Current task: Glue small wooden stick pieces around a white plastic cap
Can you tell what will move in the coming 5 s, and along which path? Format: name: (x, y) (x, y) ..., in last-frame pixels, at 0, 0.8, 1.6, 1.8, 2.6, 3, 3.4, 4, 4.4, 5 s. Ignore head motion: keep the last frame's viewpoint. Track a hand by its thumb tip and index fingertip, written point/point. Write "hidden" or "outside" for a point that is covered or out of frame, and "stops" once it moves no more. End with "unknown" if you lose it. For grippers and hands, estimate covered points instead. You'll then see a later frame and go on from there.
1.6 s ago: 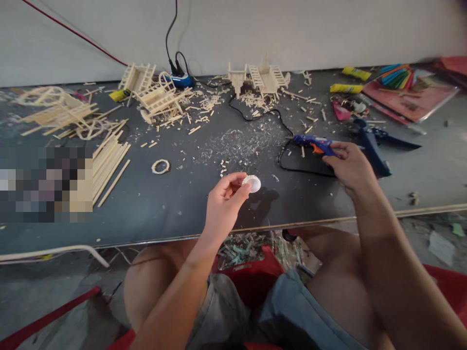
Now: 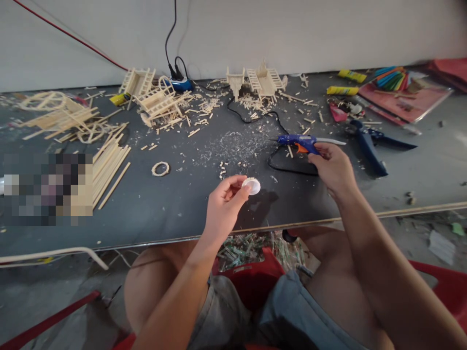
white plastic cap: (252, 186) (252, 187) (239, 203) (235, 202) (245, 194) (246, 191) stops
blue hot glue gun: (304, 144) (304, 147) (304, 147) (304, 147) (316, 150) (309, 174) (300, 183) (297, 184) (297, 184) (304, 177)
left hand: (251, 187)/(248, 180) (252, 188)/(248, 181) (239, 204)/(237, 195) (235, 204)/(233, 195) (245, 194)/(243, 187) (245, 191)/(246, 187) stops
right hand: (308, 156)/(312, 145) (322, 151)/(322, 143) (242, 166)/(237, 160) (279, 147)/(279, 138) (308, 169)/(309, 162) (294, 187)/(295, 188) (281, 198)/(290, 203) (278, 200)/(287, 206) (279, 200)/(286, 206) (289, 191)/(295, 195)

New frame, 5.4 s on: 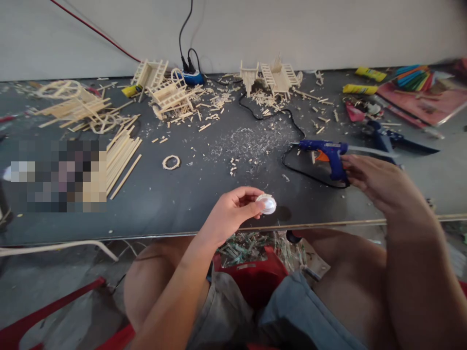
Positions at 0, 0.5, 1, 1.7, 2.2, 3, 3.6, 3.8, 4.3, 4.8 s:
white plastic cap: (266, 204) (269, 215) (265, 207) (257, 193) (259, 186) (265, 187) (270, 191) stops
small wooden stick piece: hidden hidden hidden (263, 153) (275, 182) hidden hidden hidden hidden hidden
left hand: (267, 204)/(267, 197) (272, 213)/(271, 210) (268, 207)/(267, 202) (257, 191)/(256, 187) (259, 187)/(256, 180) (266, 189)/(259, 180) (272, 195)/(267, 183) (272, 194)/(267, 183) (273, 195)/(269, 185) (271, 194)/(266, 182)
right hand: (345, 157)/(341, 161) (266, 164)/(265, 163) (252, 160)/(252, 164) (266, 157)/(267, 158) (275, 183)/(274, 184) (268, 191)/(266, 190) (281, 185)/(282, 187) (278, 187)/(279, 189) (278, 187)/(279, 190) (275, 191)/(278, 181)

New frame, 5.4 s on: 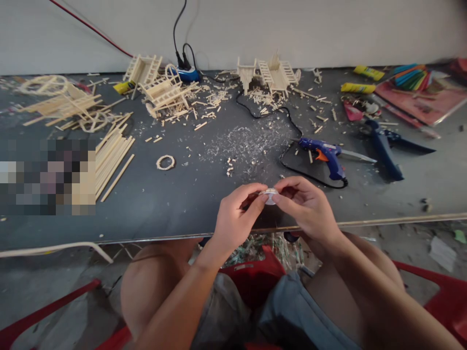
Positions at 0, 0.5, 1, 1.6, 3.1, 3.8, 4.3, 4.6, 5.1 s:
white plastic cap: (270, 196) (270, 198) (272, 199) (272, 201) (274, 198) (277, 194) (278, 193) (280, 194) (276, 188)
left hand: (267, 198)/(269, 190) (267, 199)/(271, 192) (265, 202)/(271, 195) (266, 203)/(272, 196) (260, 197)/(265, 193) (238, 179)/(238, 183) (225, 163)/(228, 169) (244, 165)/(241, 179) (269, 190)/(270, 184)
right hand: (272, 197)/(276, 192) (272, 198)/(274, 189) (276, 197)/(275, 197) (276, 198)/(275, 199) (274, 197)/(270, 190) (274, 192)/(273, 186) (277, 189)/(274, 185) (279, 191)/(276, 185) (277, 185)/(275, 180)

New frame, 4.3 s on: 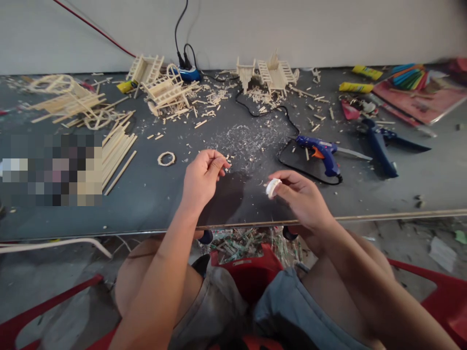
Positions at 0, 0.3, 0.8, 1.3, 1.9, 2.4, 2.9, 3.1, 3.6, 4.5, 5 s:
white plastic cap: (273, 188) (274, 188) (271, 182) (272, 183) (294, 172) (259, 179) (262, 179) (263, 180) (266, 181) (269, 180) hidden
left hand: (223, 159)/(226, 165) (241, 161)/(238, 174) (264, 184)/(266, 179) (259, 181)/(260, 185) (209, 153)/(212, 162) (243, 165)/(248, 167) (263, 180)/(268, 181) (267, 179)/(271, 180) (270, 172)/(280, 171) (267, 214)/(268, 215) (268, 176)/(270, 175)
right hand: (272, 184)/(269, 180) (273, 185)/(271, 179) (271, 179)/(270, 175) (271, 179)/(269, 175) (293, 169)/(291, 164) (267, 187)/(267, 179) (268, 180)/(264, 181) (267, 179)/(265, 183) (273, 171)/(271, 176) (280, 173)/(275, 176) (265, 186)/(263, 180)

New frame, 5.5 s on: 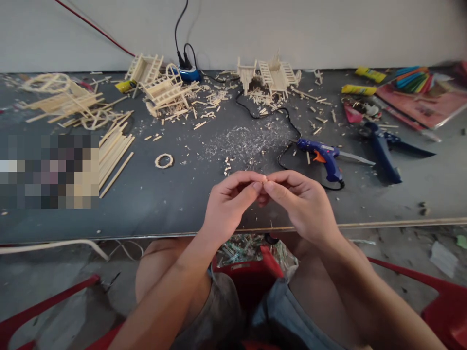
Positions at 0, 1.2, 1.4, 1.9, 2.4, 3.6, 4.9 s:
left hand: (261, 185)/(263, 181) (253, 188)/(257, 192) (236, 171)/(238, 172) (204, 149)/(205, 157) (240, 164)/(240, 164) (262, 178)/(253, 161) (266, 194)/(265, 166)
right hand: (265, 184)/(261, 185) (260, 187)/(259, 192) (264, 187)/(264, 192) (277, 179)/(275, 187) (281, 176)/(279, 178) (275, 185)/(274, 186) (273, 182)/(271, 183)

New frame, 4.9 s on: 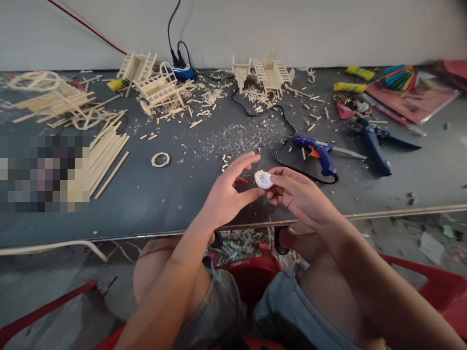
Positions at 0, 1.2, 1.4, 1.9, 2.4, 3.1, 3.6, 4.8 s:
white plastic cap: (263, 179) (265, 178) (263, 179) (258, 176) (253, 178) stops
blue hot glue gun: (317, 148) (317, 148) (317, 148) (317, 148) (318, 147) (324, 148) (310, 166) (303, 180)
left hand: (264, 189)/(262, 161) (271, 193)/(262, 163) (265, 181)/(263, 176) (261, 178)/(259, 175) (259, 179)/(255, 175) stops
right hand: (270, 177)/(269, 178) (271, 180)/(272, 176) (267, 186)/(272, 178) (274, 177)/(281, 168) (321, 156)/(337, 147) (311, 169)/(307, 163) (298, 185)/(293, 183) (285, 195)/(291, 203)

